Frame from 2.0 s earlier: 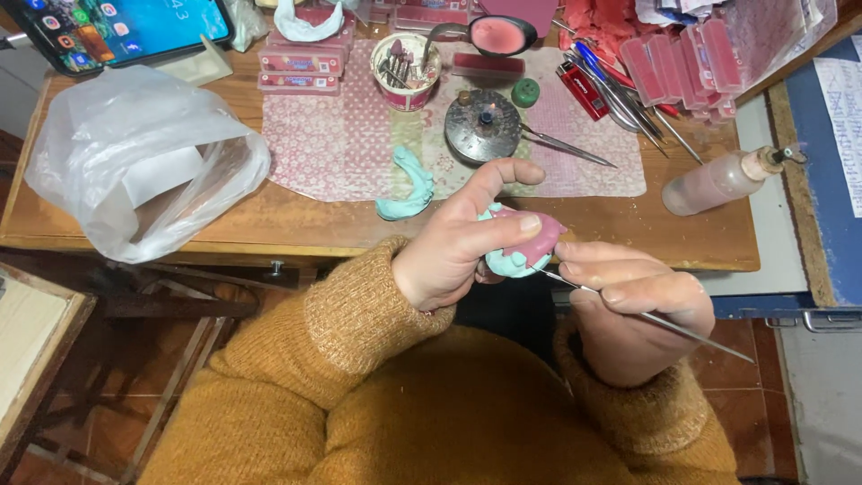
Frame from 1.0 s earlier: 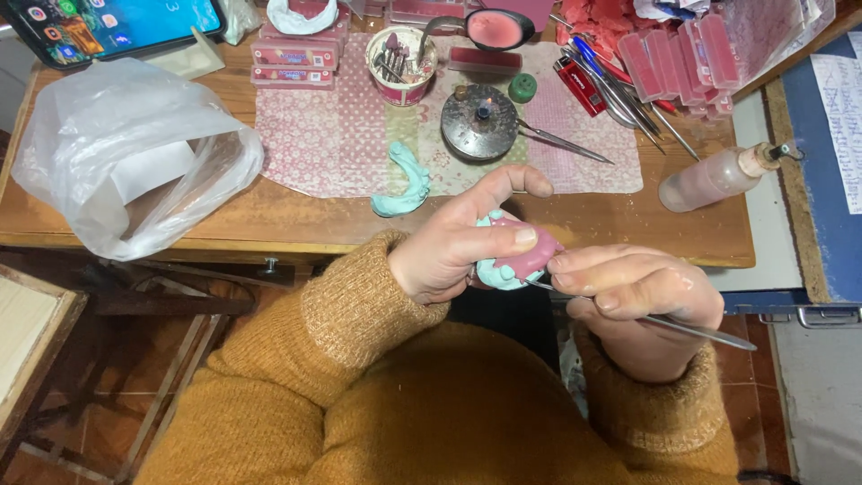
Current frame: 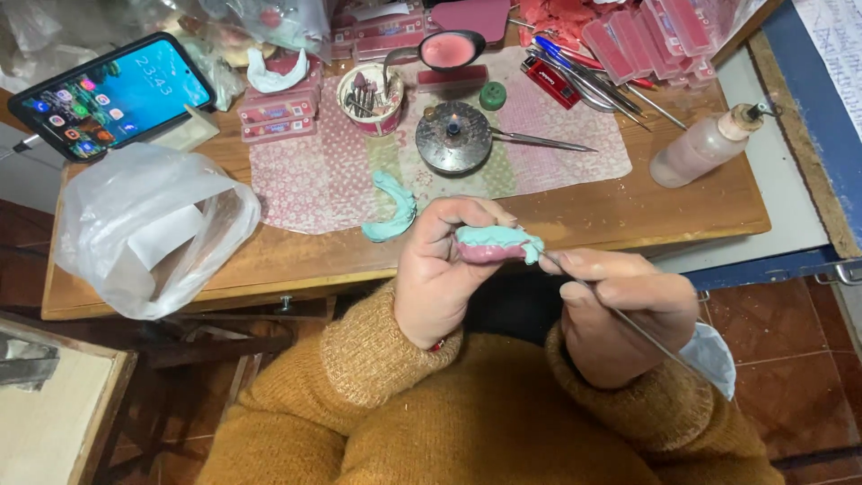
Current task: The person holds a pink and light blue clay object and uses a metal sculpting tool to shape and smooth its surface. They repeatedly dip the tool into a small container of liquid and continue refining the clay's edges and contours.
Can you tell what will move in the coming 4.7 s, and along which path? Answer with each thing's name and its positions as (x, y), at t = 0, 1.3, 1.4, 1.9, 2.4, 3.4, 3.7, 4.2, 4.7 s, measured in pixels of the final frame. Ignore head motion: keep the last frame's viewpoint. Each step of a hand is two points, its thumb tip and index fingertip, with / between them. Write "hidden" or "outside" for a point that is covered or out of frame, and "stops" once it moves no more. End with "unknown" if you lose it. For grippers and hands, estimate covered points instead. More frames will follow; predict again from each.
light blue dental model with pink wax: (498, 245) (501, 260) (500, 257) (487, 242) (468, 222) (477, 215) (481, 219) (479, 218) (487, 211)
metal sculpting scalpel: (622, 315) (641, 343) (663, 332) (750, 202) (660, 249) (590, 275) (574, 285) (606, 277) (757, 181)
translucent squeeze bottle torch: (703, 148) (703, 148) (703, 148) (703, 148) (617, 209) (530, 251) (512, 266) (549, 250) (723, 144)
left hand: (507, 258)/(486, 223) (507, 275)/(492, 236) (511, 270)/(488, 235) (492, 244)/(483, 223) (471, 228)/(464, 191) (466, 227)/(471, 186) (468, 227)/(473, 191) (476, 224)/(470, 196) (494, 226)/(489, 195)
right hand: (568, 283)/(610, 283) (607, 335)/(616, 320) (638, 298)/(661, 275) (742, 158)/(773, 185) (591, 226)/(663, 226) (514, 275)/(570, 270) (494, 285)/(554, 282) (530, 264)/(589, 273) (693, 163)/(762, 169)

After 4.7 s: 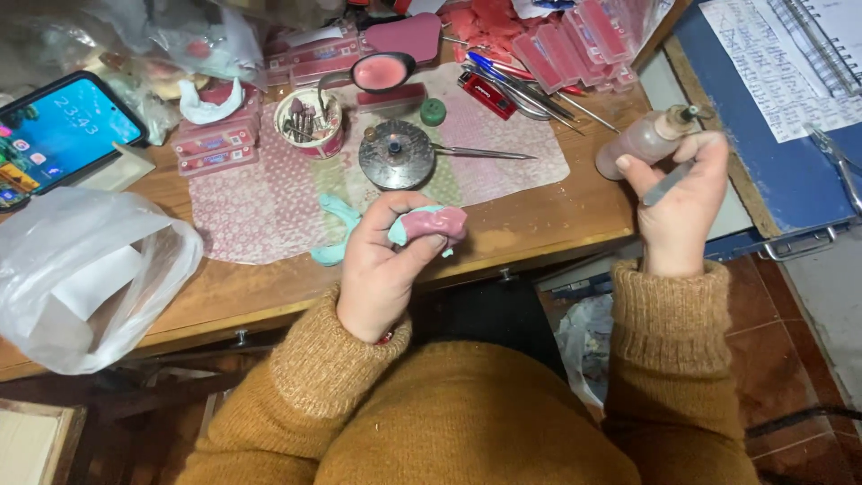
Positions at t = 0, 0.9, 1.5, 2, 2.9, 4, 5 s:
light blue dental model with pink wax: (431, 226) (455, 258) (458, 265) (455, 266) (448, 261) (451, 262) (493, 271)
metal sculpting scalpel: (677, 174) (583, 292) (566, 317) (559, 320) (551, 328) (564, 321) (563, 286)
left hand: (440, 240)/(432, 211) (453, 261)/(458, 234) (459, 269)/(461, 247) (456, 273)/(461, 247) (450, 269)/(444, 238) (456, 274)/(449, 238) (476, 274)/(490, 247)
right hand: (621, 162)/(680, 163) (528, 287)/(534, 273) (510, 302)/(538, 302) (502, 297)/(528, 298) (502, 300)/(521, 292) (521, 311)/(547, 302) (522, 278)/(554, 276)

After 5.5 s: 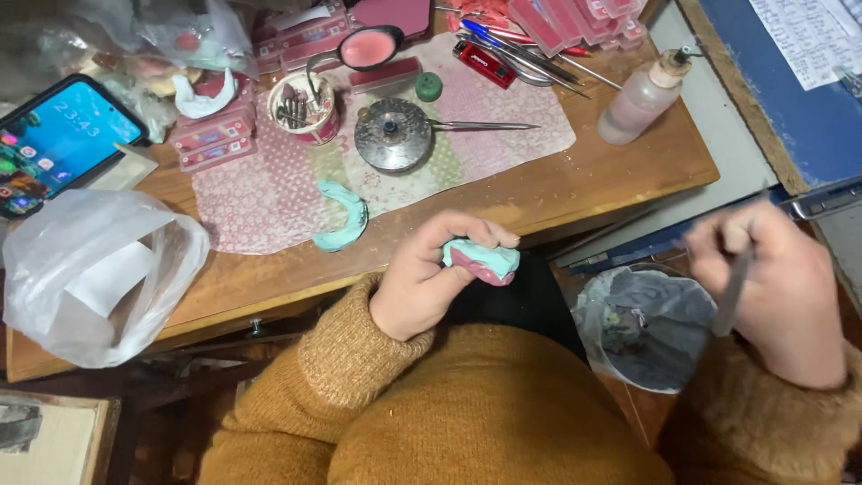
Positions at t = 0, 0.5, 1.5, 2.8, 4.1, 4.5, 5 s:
light blue dental model with pink wax: (482, 261) (493, 269) (449, 250) (415, 209) (456, 232) (451, 240) (455, 244)
metal sculpting scalpel: (739, 273) (632, 301) (664, 226) (525, 261) (637, 236) (553, 276) (548, 288)
translucent squeeze bottle torch: (641, 100) (641, 100) (641, 100) (471, 238) (614, 111) stops
left hand: (481, 264)/(487, 241) (495, 268)/(492, 254) (456, 256)/(445, 230) (413, 213)/(411, 185) (446, 237)/(461, 205) (435, 244)/(449, 214) (439, 247)/(454, 217)
right hand: (698, 251)/(738, 260) (559, 310)/(614, 289) (629, 173)/(660, 190) (465, 263)/(511, 246) (645, 210)/(603, 204) (501, 252)/(507, 246) (494, 266)/(523, 267)

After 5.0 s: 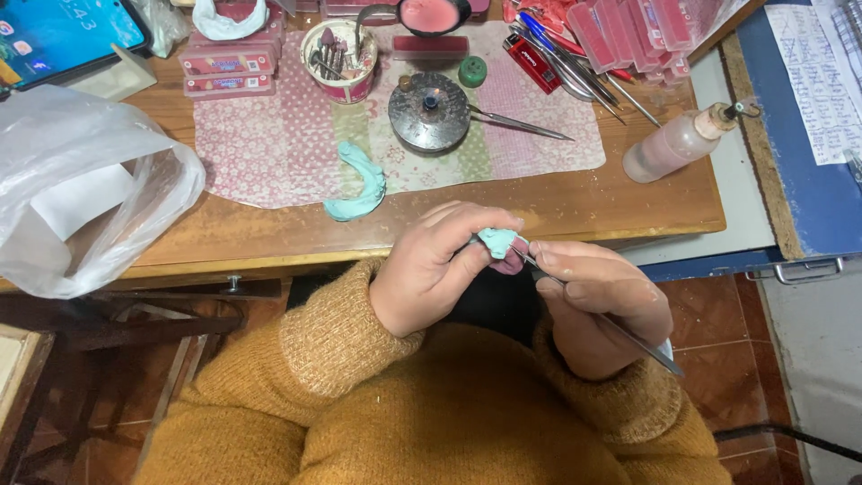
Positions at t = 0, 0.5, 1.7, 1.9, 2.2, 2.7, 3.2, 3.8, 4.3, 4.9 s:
light blue dental model with pink wax: (502, 248) (494, 248) (500, 253) (502, 256) (500, 256) (497, 249) (496, 239) (514, 271) (527, 283) (502, 290)
metal sculpting scalpel: (599, 314) (587, 313) (617, 303) (618, 308) (614, 313) (617, 309) (574, 294) (726, 349) (735, 361) (626, 339)
left hand: (483, 247)/(509, 219) (484, 246)/(499, 222) (489, 255)/(510, 231) (493, 257)/(514, 237) (489, 258)/(510, 236) (487, 251)/(507, 226) (482, 242)/(498, 210) (503, 278)/(520, 251) (512, 280)/(538, 253) (504, 290)/(535, 249)
right hand: (541, 279)/(578, 288) (536, 280)/(566, 287) (561, 287)/(601, 286) (559, 292)/(599, 289) (553, 293)/(591, 294) (556, 293)/(592, 294) (519, 247)/(560, 269) (710, 328)/(733, 335) (729, 337)/(671, 290) (569, 318)/(590, 304)

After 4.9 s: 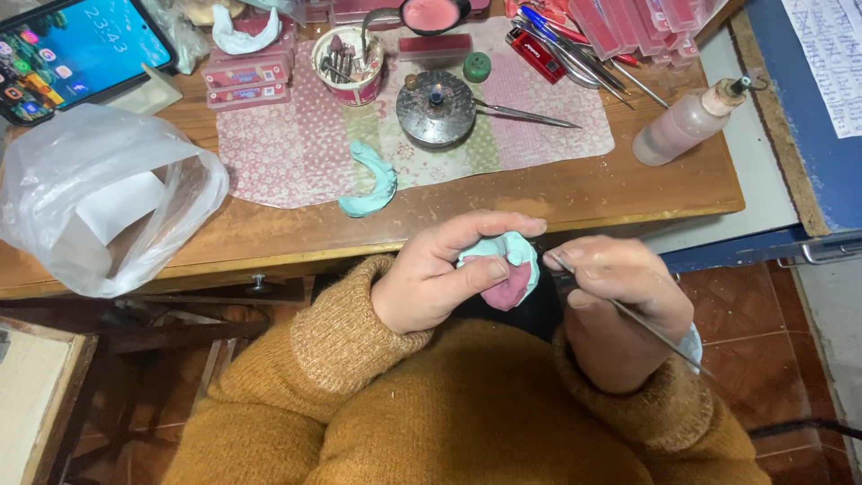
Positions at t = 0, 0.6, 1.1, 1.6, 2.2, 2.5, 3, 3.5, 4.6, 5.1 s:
light blue dental model with pink wax: (504, 269) (505, 265) (498, 258) (503, 269) (498, 265) (497, 263) (493, 244) (499, 242) (494, 248) (499, 264)
metal sculpting scalpel: (628, 313) (631, 298) (648, 269) (627, 327) (604, 330) (602, 328) (642, 298) (633, 292) (617, 292) (590, 276)
left hand: (505, 269)/(535, 228) (506, 264)/(534, 226) (496, 257)/(521, 219) (501, 267)/(529, 230) (497, 264)/(523, 231) (491, 260)/(512, 227) (496, 258)/(499, 194) (500, 250)/(491, 238) (498, 252)/(455, 230) (502, 259)/(460, 259)
right hand: (571, 295)/(590, 279) (578, 277)/(615, 278) (625, 260)/(624, 247) (574, 298)/(610, 296) (550, 293)/(579, 292) (550, 294)/(575, 293) (612, 271)/(633, 277) (628, 277)/(601, 262) (609, 281)/(579, 263) (532, 286)/(567, 251)

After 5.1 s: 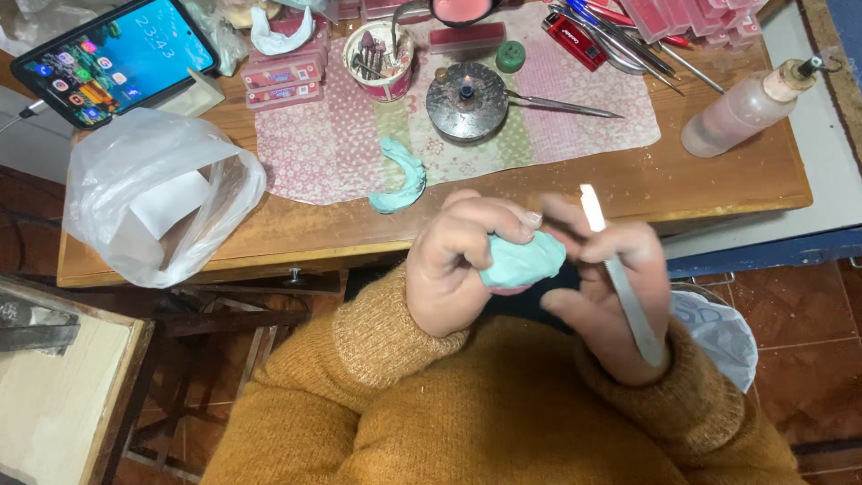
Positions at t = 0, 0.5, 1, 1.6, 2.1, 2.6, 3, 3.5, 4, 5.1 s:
light blue dental model with pink wax: (520, 261) (532, 258) (530, 240) (545, 218) (548, 226) (518, 235) stops
metal sculpting scalpel: (618, 273) (610, 264) (624, 262) (636, 270) (643, 280) (647, 289) (629, 298) (589, 322) (586, 324) (589, 316)
left hand: (524, 256)/(479, 256) (527, 255)/(505, 268) (525, 242)/(497, 217) (530, 272)/(530, 162) (521, 255)/(539, 177) (519, 234)/(528, 205) (518, 235)/(536, 204) (520, 243)/(533, 215) (520, 247)/(535, 220) (519, 243)/(530, 213)
right hand: (556, 283)/(594, 247) (542, 289)/(578, 251) (550, 261)/(585, 246) (572, 248)/(611, 253) (579, 250)/(617, 261) (654, 265)/(619, 234) (595, 267)/(612, 247) (548, 285)/(567, 288) (544, 285)/(564, 289) (549, 275)/(563, 275)

